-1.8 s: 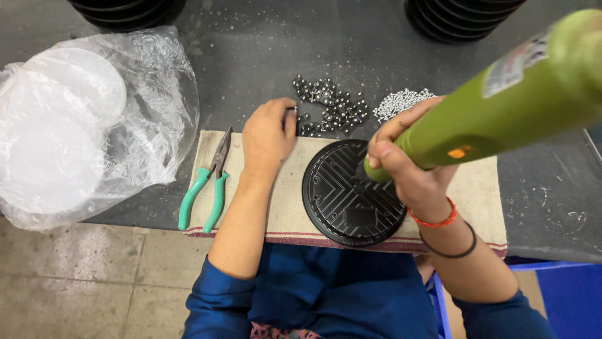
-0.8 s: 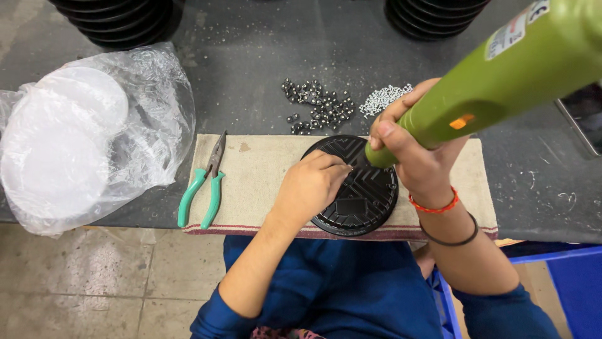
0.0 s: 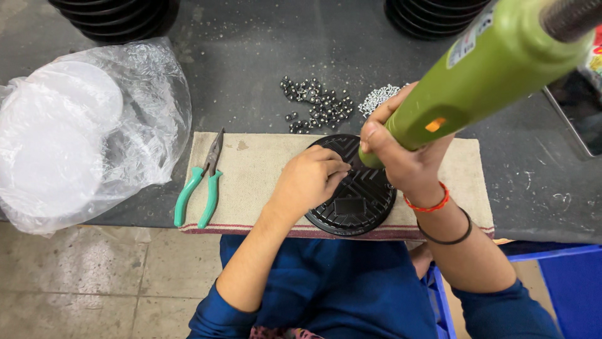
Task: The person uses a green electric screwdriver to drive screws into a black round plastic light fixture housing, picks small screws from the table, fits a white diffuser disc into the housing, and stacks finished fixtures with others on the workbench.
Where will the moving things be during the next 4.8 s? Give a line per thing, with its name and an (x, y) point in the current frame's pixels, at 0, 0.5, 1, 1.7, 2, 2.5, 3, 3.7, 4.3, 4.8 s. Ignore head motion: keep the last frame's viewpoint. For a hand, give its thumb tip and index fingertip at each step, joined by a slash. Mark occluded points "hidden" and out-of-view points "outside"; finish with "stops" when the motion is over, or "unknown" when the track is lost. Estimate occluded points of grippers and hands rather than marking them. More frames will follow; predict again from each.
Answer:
green electric screwdriver: (461, 87) (482, 78) (461, 82) (478, 67) (513, 50) (460, 11) stops
black round fixture housing: (348, 185) (348, 185) (348, 185) (348, 185) (346, 208) (327, 182) (343, 172) stops
clear plastic bag of white discs: (89, 135) (89, 135) (89, 135) (89, 135) (89, 135) (89, 135) (89, 135) (96, 130) (116, 124) (111, 119)
small dark metal screw: (349, 169) (343, 170) (343, 170) (343, 170) (346, 198) hidden hidden hidden hidden hidden
left hand: (343, 176)/(347, 169) (335, 168)/(337, 158) (315, 158)/(321, 146) (323, 173)/(325, 151) (339, 266)/(342, 209) (293, 164)/(290, 146) (255, 166)/(248, 148) (145, 103)/(148, 106) outside (43, 129)/(40, 140)
right hand: (372, 122)/(390, 113) (388, 119)/(413, 97) (378, 121)/(402, 102) (389, 110)/(409, 84) (409, 116)/(427, 76) (417, 147)/(418, 132) (392, 162)/(397, 154) (399, 150)/(403, 144) (214, 126)/(203, 112) (167, 76)/(158, 77)

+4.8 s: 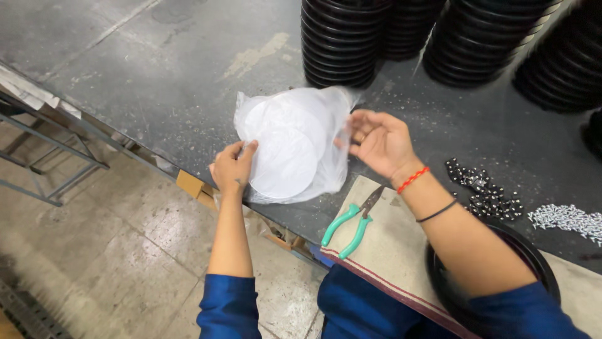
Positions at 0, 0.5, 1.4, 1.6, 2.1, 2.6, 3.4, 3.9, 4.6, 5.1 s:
black round fixture housing: (493, 280) (493, 280) (493, 280) (493, 280) (493, 280) (493, 280) (493, 280) (495, 288) (537, 327) (553, 322)
white diffuser disc: hidden hidden (325, 145) (429, 206) (573, 273) (592, 337) outside outside outside outside
clear plastic bag of white discs: (292, 144) (293, 146) (295, 145) (295, 147) (308, 155) stops
left hand: (254, 137)/(245, 142) (257, 141)/(249, 139) (256, 138)/(251, 131) (248, 141)/(240, 134) outside unknown
right hand: (356, 130)/(347, 129) (330, 134)/(332, 141) (341, 128)/(339, 122) (475, 196)/(465, 183) outside outside outside outside outside outside

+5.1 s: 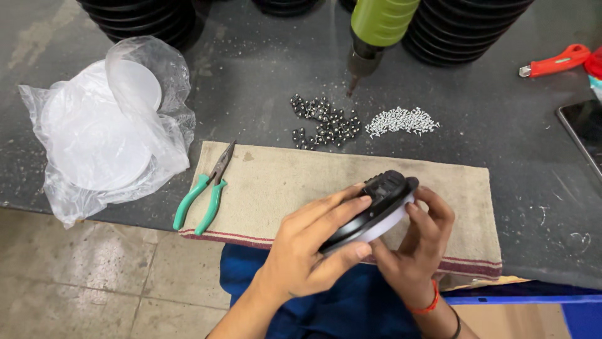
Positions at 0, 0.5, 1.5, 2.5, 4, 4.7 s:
black round fixture housing: (369, 209) (369, 217) (357, 235) (362, 209) (368, 213) (368, 208)
left hand: (368, 251)/(362, 200) (363, 259)/(361, 207) (359, 262)/(362, 222) (369, 228)/(352, 187) (375, 236)/(363, 193) (373, 231)/(360, 190)
right hand: (369, 229)/(412, 203) (366, 238)/(403, 221) (367, 246)/(382, 217) (423, 134)/(421, 128) (403, 230)/(386, 219) (485, 98)/(515, 68)

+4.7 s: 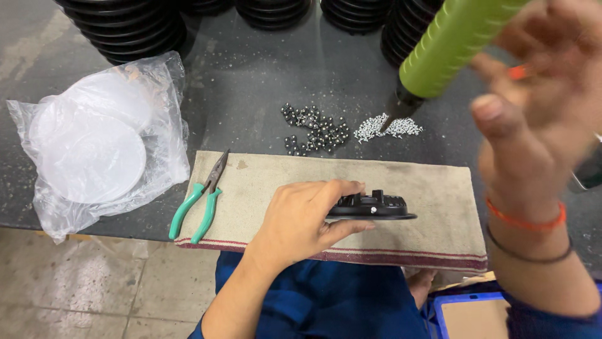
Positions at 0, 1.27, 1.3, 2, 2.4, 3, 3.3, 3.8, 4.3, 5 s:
green electric screwdriver: (451, 42) (535, 110) (535, 109) (526, 94) (510, 81) (409, 22) stops
black round fixture housing: (362, 207) (363, 201) (363, 201) (357, 204) (355, 202) (328, 186) (319, 185) (340, 208) (353, 232) (356, 217)
white diffuser disc: hidden (376, 212) (376, 212) (371, 217) (363, 220) (330, 205) (326, 201) (342, 221) hidden hidden
small silver screw: (373, 210) (374, 201) (374, 201) (366, 206) (362, 201) (314, 186) (291, 188) hidden hidden hidden
left hand: (369, 227)/(355, 189) (371, 219)/(353, 180) (371, 219)/(353, 180) (366, 223)/(349, 181) (364, 217)/(342, 178) (321, 201)/(299, 169) (300, 201)/(281, 171) (326, 233)/(318, 182) (339, 257)/(342, 218) (362, 238)/(348, 200)
right hand: (462, 99)/(486, 73) (446, 143)/(479, 98) (444, 144)/(478, 98) (420, 148)/(454, 99) (431, 138)/(446, 87) (351, 199)/(355, 166) (346, 212)/(357, 170) (360, 228)/(364, 188) (364, 245)/(369, 213) (408, 142)/(412, 134)

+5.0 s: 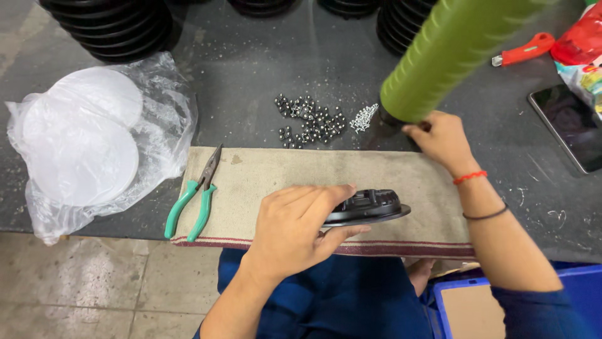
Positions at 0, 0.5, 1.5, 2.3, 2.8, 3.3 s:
green electric screwdriver: (451, 52) (451, 52) (451, 52) (552, 80) (547, 116) (506, 83)
black round fixture housing: (356, 209) (346, 216) (358, 220) (353, 199) (353, 198) (346, 190)
small silver screw: hidden hidden (364, 223) (362, 199) (363, 197) (353, 190)
left hand: (362, 230)/(347, 192) (346, 237)/(333, 196) (349, 239)/(349, 201) (360, 219)/(340, 181) (362, 218)/(342, 180) (356, 208)/(333, 170)
right hand: (406, 129)/(411, 121) (391, 130)/(393, 127) (395, 245)/(373, 225) (449, 131)/(457, 98) (436, 157)/(454, 119) (397, 147)/(418, 109)

